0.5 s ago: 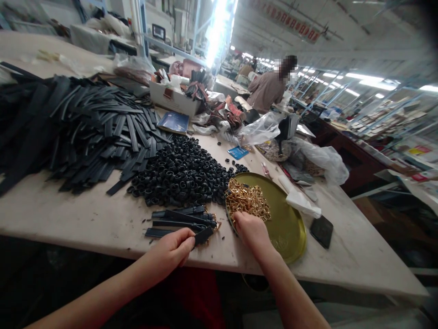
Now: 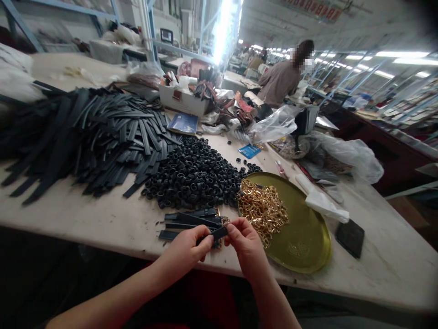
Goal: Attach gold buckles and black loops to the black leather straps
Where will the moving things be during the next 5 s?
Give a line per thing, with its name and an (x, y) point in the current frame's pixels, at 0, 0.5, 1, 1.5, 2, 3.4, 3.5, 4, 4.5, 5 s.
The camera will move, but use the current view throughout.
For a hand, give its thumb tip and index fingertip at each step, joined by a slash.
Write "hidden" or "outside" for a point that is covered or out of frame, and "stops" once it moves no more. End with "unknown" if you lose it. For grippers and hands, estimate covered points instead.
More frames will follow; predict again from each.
black leather strap: (214, 235) (208, 261) (199, 286) (201, 278) (202, 277) (193, 259) (194, 265) (192, 275) (188, 261) (199, 258)
gold buckle: (226, 224) (205, 259) (192, 291) (195, 280) (195, 279) hidden hidden (191, 274) (202, 256) (221, 254)
small black loop: hidden hidden hidden hidden hidden (208, 251) (207, 258) (194, 279) (199, 267) (202, 258)
left hand: (215, 237)/(211, 249) (205, 267)/(206, 278) (201, 299)/(194, 304) (203, 292)/(196, 301) (206, 287)/(193, 296) (197, 260)/(197, 265) (199, 269)/(197, 279) (188, 283)/(198, 266) (198, 261)/(191, 255) (200, 265)/(201, 259)
right hand: (231, 226)/(231, 226) (209, 262)/(207, 252) (206, 289)/(202, 292) (213, 273)/(206, 279) (202, 277)/(205, 276) (207, 256)/(213, 252) (208, 262)/(212, 259) (200, 284)/(200, 272) (201, 265)/(198, 268) (207, 251)/(211, 245)

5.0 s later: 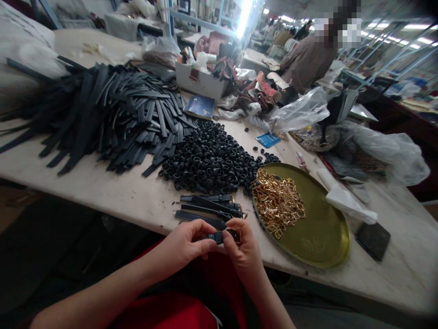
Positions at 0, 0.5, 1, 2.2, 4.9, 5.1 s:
black leather strap: (216, 238) (210, 268) (210, 283) (213, 252) (200, 218) (200, 218)
gold buckle: (237, 237) hidden hidden hidden (228, 225) (228, 225)
small black loop: (219, 238) (210, 277) (212, 306) (215, 256) hidden hidden
left hand: (218, 244)/(218, 238) (210, 290)/(219, 279) (214, 327)/(221, 297) (214, 264)/(209, 279) (171, 136)/(180, 134) (186, 172)/(197, 168)
right hand: (224, 232)/(227, 227) (218, 278)/(214, 281) (217, 297)/(216, 298) (222, 259)/(213, 258) (245, 189)/(243, 186) (242, 181)/(238, 178)

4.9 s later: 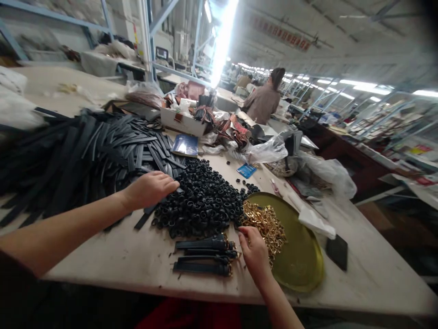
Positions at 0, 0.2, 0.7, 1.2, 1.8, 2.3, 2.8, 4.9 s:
black leather strap: hidden (171, 266) (206, 290) (228, 259) (228, 280) (231, 257) (226, 242) (224, 270)
gold buckle: hidden hidden hidden hidden hidden (261, 223) (238, 244) (234, 263)
small black loop: hidden (233, 219) (236, 230) (230, 257) hidden hidden hidden hidden
left hand: (175, 199)/(183, 196) (196, 238)/(203, 230) (226, 263)/(228, 252) (232, 262)/(227, 278) (232, 285)/(229, 296) (234, 261)/(229, 273) (236, 245)/(234, 247) (224, 276)/(226, 285)
right hand: (241, 233)/(238, 230) (236, 224)/(232, 220) (237, 231)/(237, 234) (234, 259)/(230, 252) (268, 244)/(265, 240) (262, 222)/(264, 226) (241, 239)/(238, 246) (237, 268)/(234, 264)

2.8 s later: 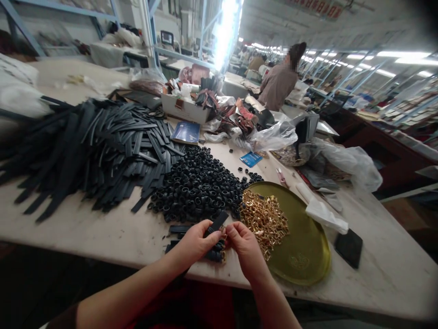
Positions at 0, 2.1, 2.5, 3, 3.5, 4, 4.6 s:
black leather strap: (213, 228) (208, 254) (205, 269) (202, 285) (200, 275) (202, 274) (201, 245)
gold buckle: (225, 230) (217, 248) (221, 263) (197, 285) (195, 272) (196, 273) hidden
left hand: (222, 231)/(222, 234) (206, 260)/(209, 269) (200, 273)/(199, 280) (206, 290)/(199, 303) (203, 277)/(197, 289) (204, 283)/(196, 281) (208, 244)/(208, 248)
right hand: (228, 225)/(226, 233) (219, 253)/(219, 249) (222, 264)/(221, 257) (209, 285)/(207, 289) (204, 285)/(202, 282) (208, 281)/(201, 287) (231, 217)/(230, 222)

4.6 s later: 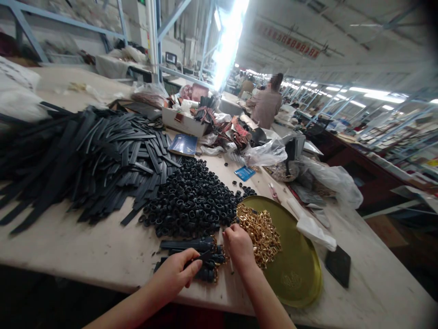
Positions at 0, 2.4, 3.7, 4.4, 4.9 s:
black leather strap: (195, 263) (191, 318) (195, 290) (192, 265) (182, 260)
gold buckle: hidden (216, 307) (209, 294) hidden hidden
small black loop: (224, 230) (193, 318) hidden hidden hidden
left hand: (202, 262)/(202, 266) outside/(189, 316) (190, 299)/(191, 307) (189, 278)/(184, 291) (123, 220)/(120, 224)
right hand: (226, 233)/(225, 238) (200, 300)/(198, 303) (200, 291)/(194, 280) (197, 269)/(194, 261) (199, 256)/(203, 247)

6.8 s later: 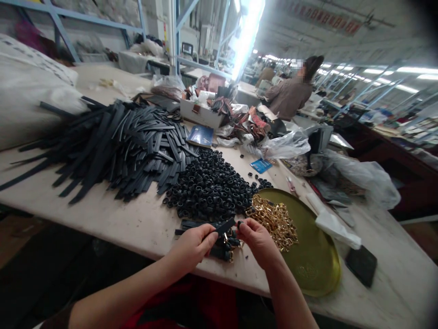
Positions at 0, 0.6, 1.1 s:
black leather strap: (216, 232) (229, 276) (221, 238)
small black loop: (239, 224) (223, 273) hidden
left hand: (217, 236)/(217, 245) (220, 277)/(216, 287) (221, 238)/(217, 247)
right hand: (238, 224)/(239, 229) (222, 282)/(225, 272) (273, 226)/(270, 226)

